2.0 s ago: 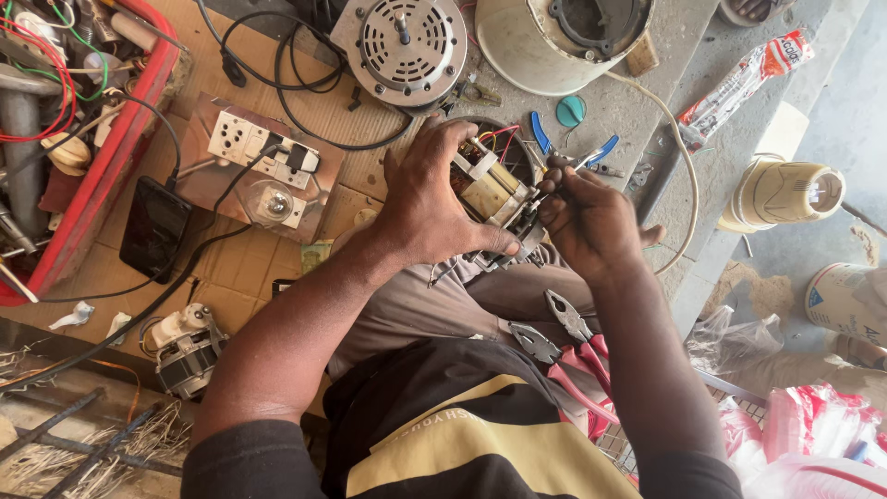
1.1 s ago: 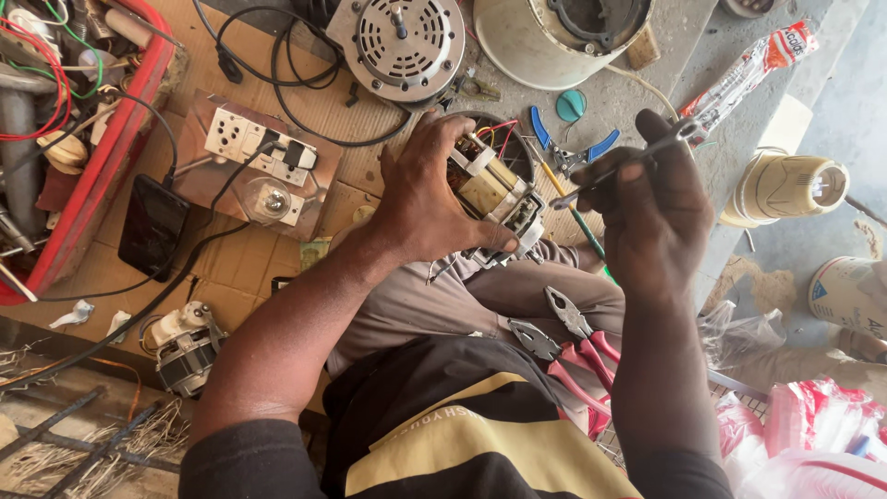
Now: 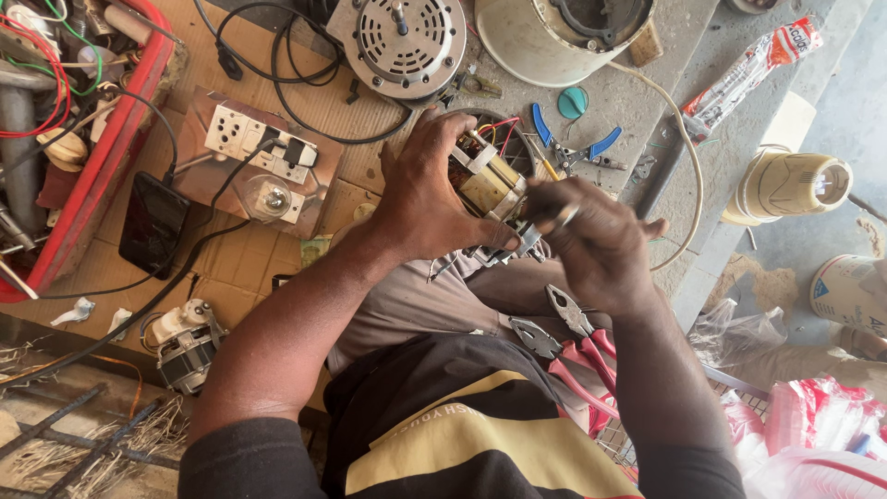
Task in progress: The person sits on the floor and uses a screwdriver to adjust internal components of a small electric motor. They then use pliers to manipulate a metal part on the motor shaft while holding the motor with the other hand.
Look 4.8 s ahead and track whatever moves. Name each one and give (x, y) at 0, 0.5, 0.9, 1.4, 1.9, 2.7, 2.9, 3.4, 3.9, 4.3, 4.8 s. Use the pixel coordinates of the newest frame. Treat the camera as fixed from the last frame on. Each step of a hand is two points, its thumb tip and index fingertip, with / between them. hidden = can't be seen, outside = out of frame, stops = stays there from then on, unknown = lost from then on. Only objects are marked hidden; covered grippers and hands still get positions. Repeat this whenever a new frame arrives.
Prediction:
slim steel spanner: (547, 222) (636, 159) (560, 205) (566, 173) (572, 189) (631, 162) (564, 202) (585, 170) (554, 214) (580, 171) (556, 210)
right hand: (544, 217)/(537, 193) (651, 156)/(651, 118) (547, 210)/(548, 162) (586, 152)/(572, 143) (561, 195)/(570, 136) (636, 172)/(631, 134) (548, 206)/(550, 155) (596, 149)/(583, 137) (542, 217)/(541, 172) (598, 155)/(590, 134) (541, 212)/(544, 164)

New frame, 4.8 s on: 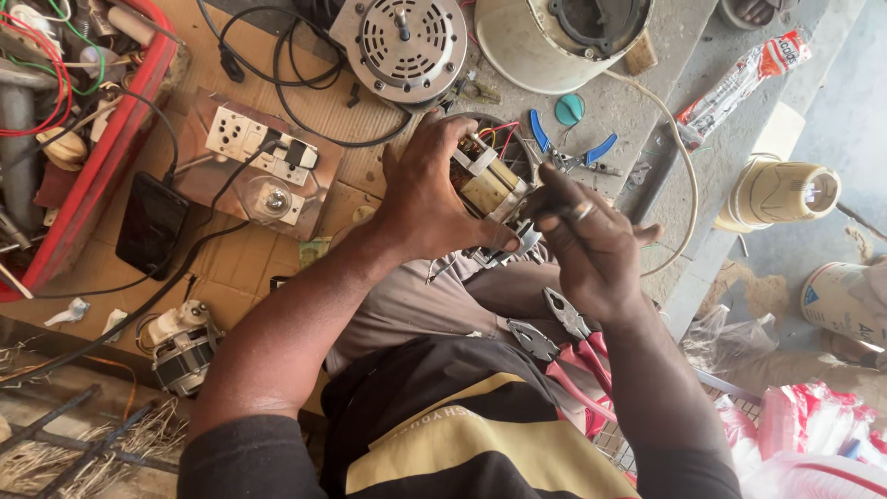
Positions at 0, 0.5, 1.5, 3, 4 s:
slim steel spanner: (554, 213) (586, 173) (591, 177) (528, 230) (536, 231)
right hand: (540, 215)/(542, 168) (597, 152)/(579, 140) (607, 156)/(590, 139) (527, 227)/(519, 193) (543, 225)/(530, 194)

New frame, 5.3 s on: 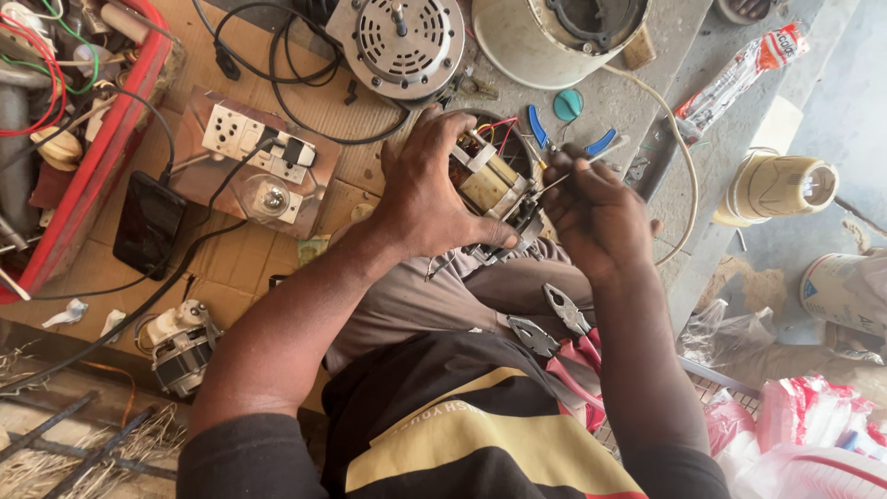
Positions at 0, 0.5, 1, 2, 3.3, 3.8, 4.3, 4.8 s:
slim steel spanner: (578, 169) (553, 216) (581, 172) (584, 173) (622, 165) (539, 228) (595, 167) (603, 180)
right hand: (588, 154)/(568, 141) (539, 214)/(535, 174) (590, 154)/(572, 142) (591, 157)/(577, 138) (618, 167)/(602, 142) (523, 226)/(518, 179) (568, 173)/(561, 148) (582, 186)/(602, 141)

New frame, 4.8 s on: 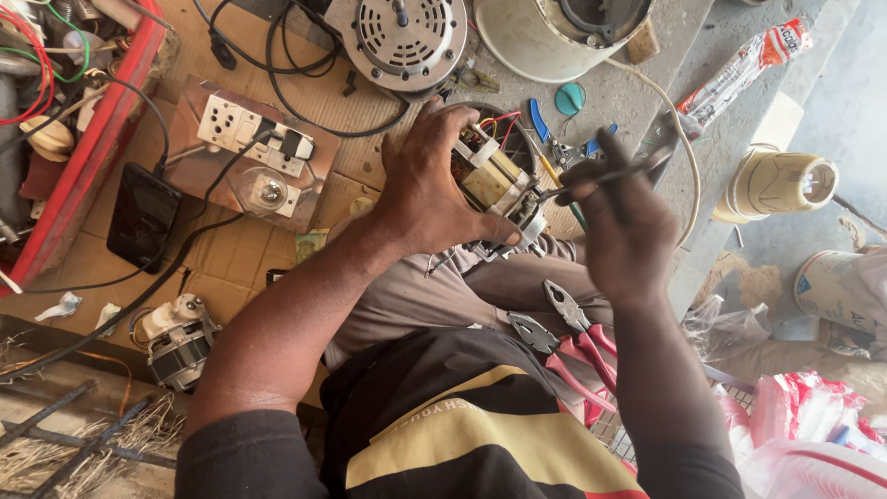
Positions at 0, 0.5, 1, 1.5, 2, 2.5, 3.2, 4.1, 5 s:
slim steel spanner: (606, 176) (543, 224) (615, 176) (541, 219) (591, 167) (566, 187) (620, 157) (621, 156) (617, 165)
right hand: (584, 182)/(605, 137) (547, 214)/(530, 184) (589, 181)/(603, 140) (537, 216)/(526, 179) (595, 150)/(582, 132) (548, 192)/(554, 148) (605, 172)/(608, 134) (612, 168)/(609, 136) (606, 179)/(607, 143)

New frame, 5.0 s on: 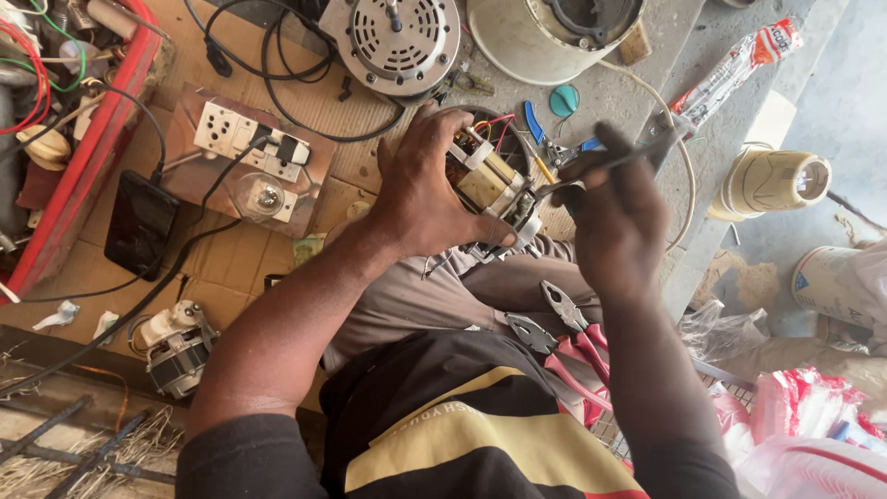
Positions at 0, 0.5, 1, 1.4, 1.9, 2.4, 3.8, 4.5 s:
slim steel spanner: (611, 165) (593, 161) (562, 199) (567, 167) (530, 217) (615, 159) (563, 176) (512, 231)
right hand: (600, 179)/(601, 144) (569, 171)/(564, 166) (543, 200)/(538, 169) (576, 149)/(559, 140) (527, 213)/(523, 174) (602, 172)/(597, 139) (554, 179)/(538, 163) (532, 225)/(509, 194)

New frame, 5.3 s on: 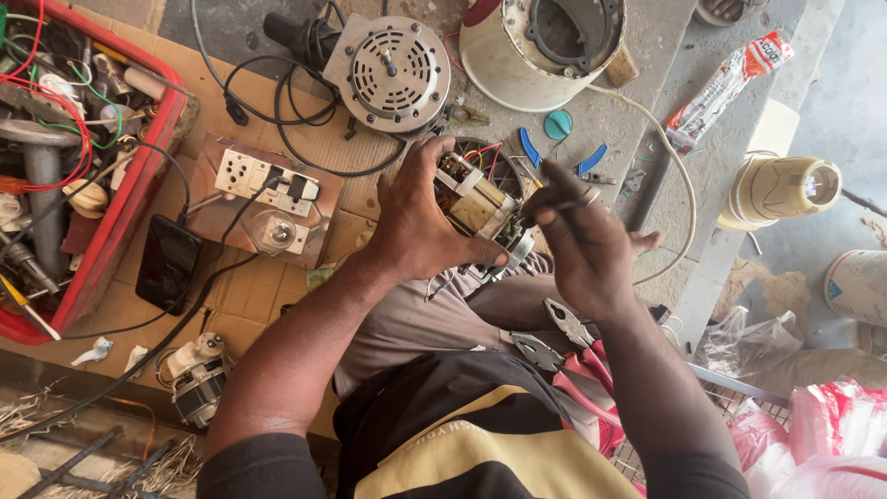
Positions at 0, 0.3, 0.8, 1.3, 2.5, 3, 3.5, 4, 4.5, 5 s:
small electric motor with brass-coloured core: (478, 205) (478, 204) (495, 191) (480, 205) stops
slim steel spanner: (561, 208) (516, 236) (579, 167) (599, 182) (561, 202) (558, 188) (541, 216) (569, 189) (565, 198) (571, 181)
left hand: (507, 261)/(447, 136) (499, 254)/(451, 140) (513, 235)/(463, 126) (499, 252)/(447, 142) (505, 256)/(451, 141) (504, 253)/(450, 137) (508, 257)/(453, 141) stops
right hand: (542, 216)/(549, 165) (513, 251)/(493, 219) (583, 160)/(576, 143) (586, 190)/(579, 160) (545, 209)/(543, 173) (563, 180)/(545, 170) (533, 224)/(519, 199) (581, 178)/(579, 170) (557, 205)/(544, 181) (562, 185)/(551, 171)

